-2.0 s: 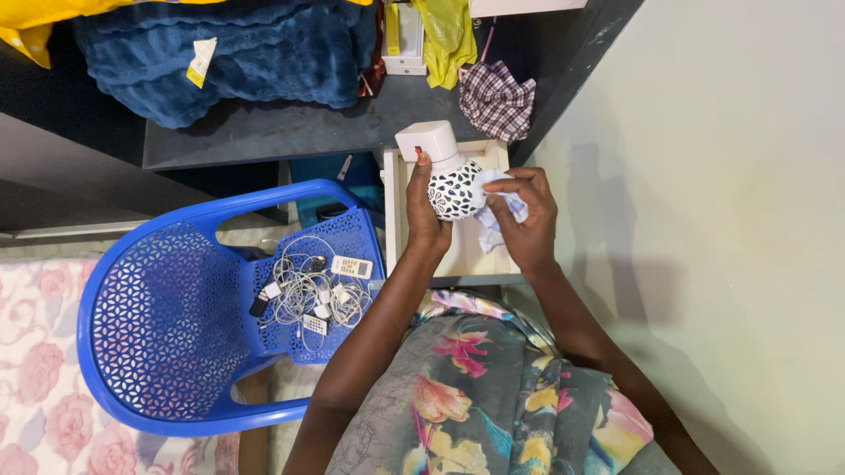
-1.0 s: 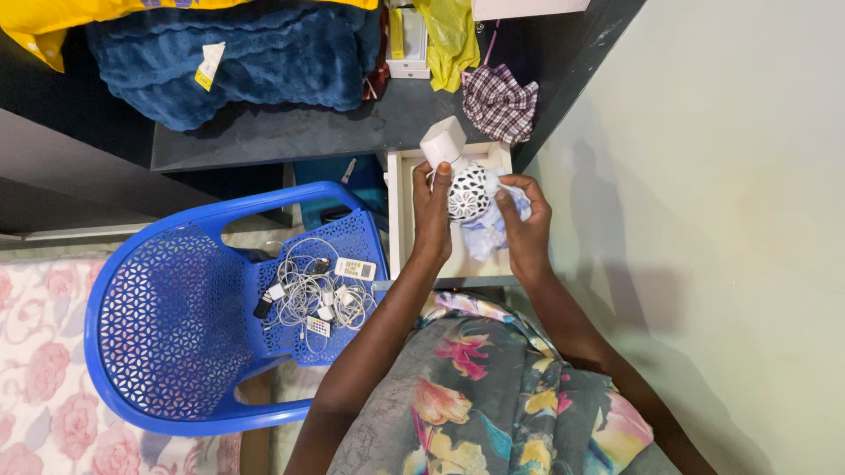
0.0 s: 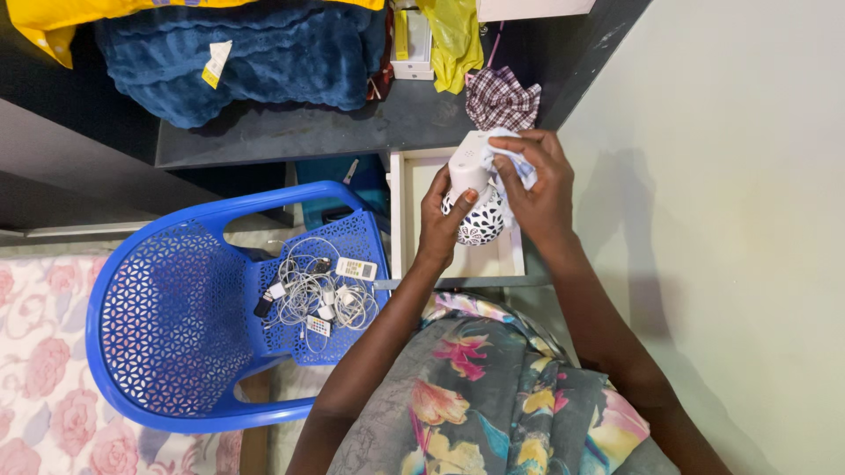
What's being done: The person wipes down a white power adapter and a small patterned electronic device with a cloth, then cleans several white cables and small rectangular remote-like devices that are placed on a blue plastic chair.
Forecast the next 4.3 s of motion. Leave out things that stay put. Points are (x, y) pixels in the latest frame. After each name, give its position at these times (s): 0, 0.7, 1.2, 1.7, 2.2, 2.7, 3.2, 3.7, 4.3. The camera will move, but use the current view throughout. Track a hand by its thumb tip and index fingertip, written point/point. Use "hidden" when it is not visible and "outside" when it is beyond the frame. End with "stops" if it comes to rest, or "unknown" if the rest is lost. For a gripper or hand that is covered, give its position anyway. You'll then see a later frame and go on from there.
pale blue-white cloth: (511, 164) (519, 176) (512, 175) (506, 185) (511, 183) (524, 180) (517, 202) (500, 181) (508, 169)
left hand: (474, 191)/(465, 160) (489, 205)/(465, 159) (493, 211)/(469, 163) (494, 212)/(469, 167) (498, 215)/(476, 167) (501, 217)/(477, 167) (494, 210)/(470, 164) (462, 189)/(462, 167) (455, 186)/(464, 165)
right hand: (496, 161)/(495, 142) (505, 165)/(496, 150) (493, 164)/(485, 155) (487, 179)/(474, 168) (493, 167)/(484, 157) (502, 157)/(495, 145) (492, 181)/(484, 166) (483, 176)/(479, 161) (497, 166)/(496, 156)

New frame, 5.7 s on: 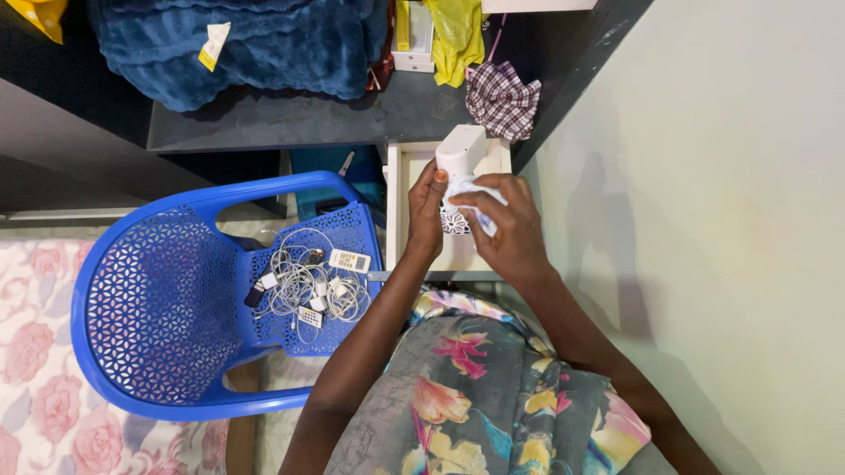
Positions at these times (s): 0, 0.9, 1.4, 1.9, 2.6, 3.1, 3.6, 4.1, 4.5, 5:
white plug-in lamp with patterned globe: (458, 181) (478, 173) (460, 173) (481, 185) (490, 187) (462, 168) (472, 176) (464, 172) (475, 174) (488, 163)
pale blue-white cloth: (477, 203) (491, 234) (499, 206) (517, 220) (524, 201) (496, 196) (511, 204) (495, 193) (502, 223) (495, 225)
left hand: (441, 173)/(452, 153) (463, 177)/(465, 163) (435, 167)/(447, 154) (460, 173)/(466, 159) (469, 166)/(482, 157) (441, 152)/(456, 146) (451, 156)/(464, 149) (445, 155)/(459, 149) (445, 152)/(461, 152) (495, 180)/(477, 149)
right hand: (466, 210)/(456, 198) (513, 192)/(506, 179) (481, 212)/(483, 195) (509, 187)/(510, 176) (512, 181)/(506, 156) (488, 200)/(487, 188) (501, 174)/(502, 165) (484, 197)/(478, 184) (508, 180)/(501, 168) (518, 177)/(509, 166)

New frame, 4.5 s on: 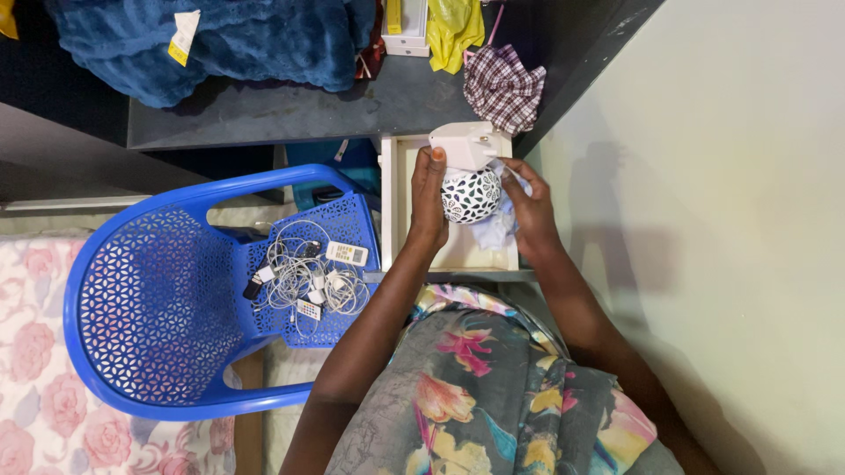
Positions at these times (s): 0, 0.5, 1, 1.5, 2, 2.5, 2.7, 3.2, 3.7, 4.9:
white plug-in lamp with patterned globe: (467, 172) (481, 161) (480, 155) (454, 154) (455, 159) (454, 160) (450, 154) (460, 158) (450, 155) (451, 160)
pale blue-white cloth: (496, 220) (490, 222) (495, 211) (496, 200) (493, 177) (488, 176) (463, 193) (510, 190) (488, 185) (485, 184)
left hand: (435, 150)/(452, 149) (487, 178)/(468, 145) (469, 160)/(460, 132) (464, 161)/(443, 133) (453, 162)/(453, 144) (449, 162)/(446, 141) (444, 159)/(439, 139) (455, 164)/(454, 143) (445, 158)/(445, 140) (448, 164)/(448, 144)
right hand: (502, 176)/(494, 164) (512, 172)/(504, 161) (516, 170)/(510, 158) (501, 175)/(500, 158) (488, 170)/(491, 154) (484, 175)/(480, 161) (459, 201)/(452, 190) (502, 163)/(502, 152) (474, 189)/(472, 176) (473, 191)/(466, 177)

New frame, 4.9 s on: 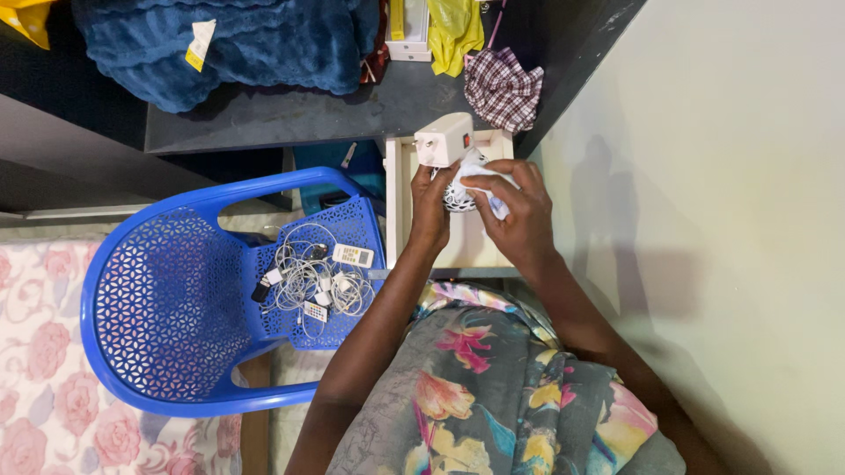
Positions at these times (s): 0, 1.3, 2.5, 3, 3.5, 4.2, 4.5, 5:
white plug-in lamp with patterned globe: (454, 162) (491, 155) (467, 161) (461, 158) (464, 159) (453, 153) stops
pale blue-white cloth: (486, 185) (503, 215) (510, 180) (482, 187) (506, 201) (478, 203) (495, 200) (497, 214)
left hand: (451, 167)/(451, 146) (491, 181)/(477, 149) (443, 156)/(462, 146) (439, 153)/(456, 143) (440, 153)/(456, 142) (426, 144)/(447, 135) stops
right hand: (475, 193)/(467, 178) (530, 172)/(517, 161) (502, 161)/(499, 149) (473, 194)/(466, 180) (501, 171)/(497, 160) (468, 210)/(462, 201) (487, 199)/(484, 192) (500, 180)/(503, 170)

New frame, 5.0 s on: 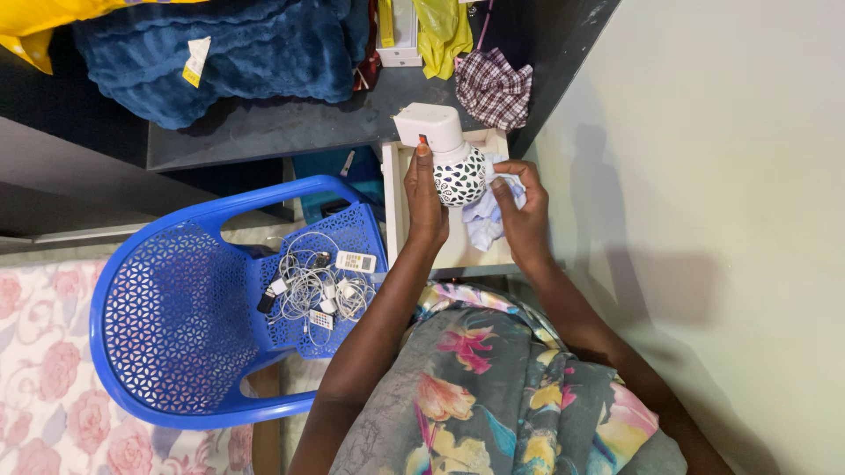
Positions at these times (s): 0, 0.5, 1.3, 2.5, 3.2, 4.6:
white plug-in lamp with patterned globe: (448, 156) (451, 158) (483, 182) (489, 182) (470, 170) (448, 165)
pale blue-white cloth: (490, 214) (479, 194) (516, 164) (522, 166) (496, 181) (475, 230)
left hand: (419, 147)/(438, 135) (427, 152)/(445, 140) (468, 173)/(482, 161) (476, 174)/(490, 167) (452, 162)/(471, 157) (440, 169)/(436, 149)
right hand: (491, 180)/(494, 170) (471, 198)/(464, 188) (499, 157)/(496, 145) (507, 155)/(501, 141) (487, 187)/(481, 177) (487, 198)/(482, 187)

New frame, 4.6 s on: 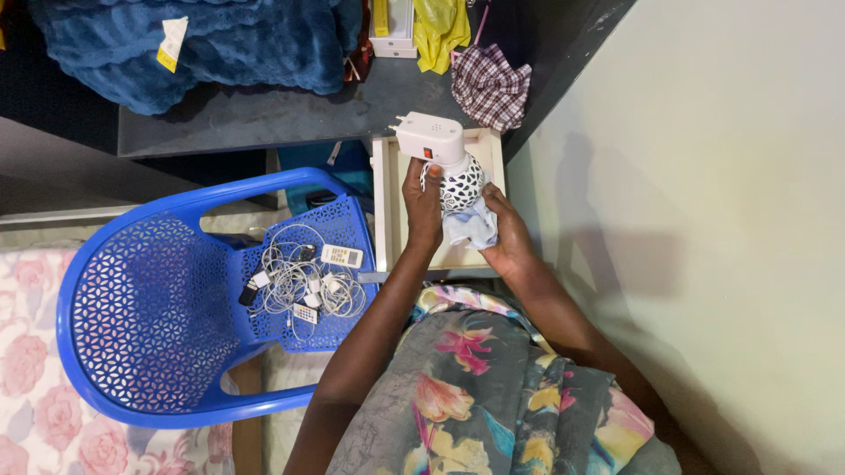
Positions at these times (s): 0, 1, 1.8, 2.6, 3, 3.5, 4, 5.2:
white plug-in lamp with patterned globe: (448, 161) (442, 163) (419, 164) (367, 129) (379, 127) (435, 189) (450, 203) (466, 177)
pale blue-white cloth: (470, 227) (480, 218) (462, 182) (375, 85) (384, 103) stops
left hand: (440, 165)/(436, 144) (474, 188)/(445, 157) (452, 186)/(419, 157) (401, 143)/(368, 120) (411, 145)/(368, 121) (448, 217)/(428, 174) (462, 227)/(446, 187) (455, 206)/(458, 176)
right hand: (486, 195)/(480, 184) (488, 193)/(483, 179) (459, 161)/(456, 150) (368, 92)/(374, 56) (403, 97)/(401, 78) (441, 212)/(446, 175) (453, 222)/(462, 185) (456, 186)/(474, 172)

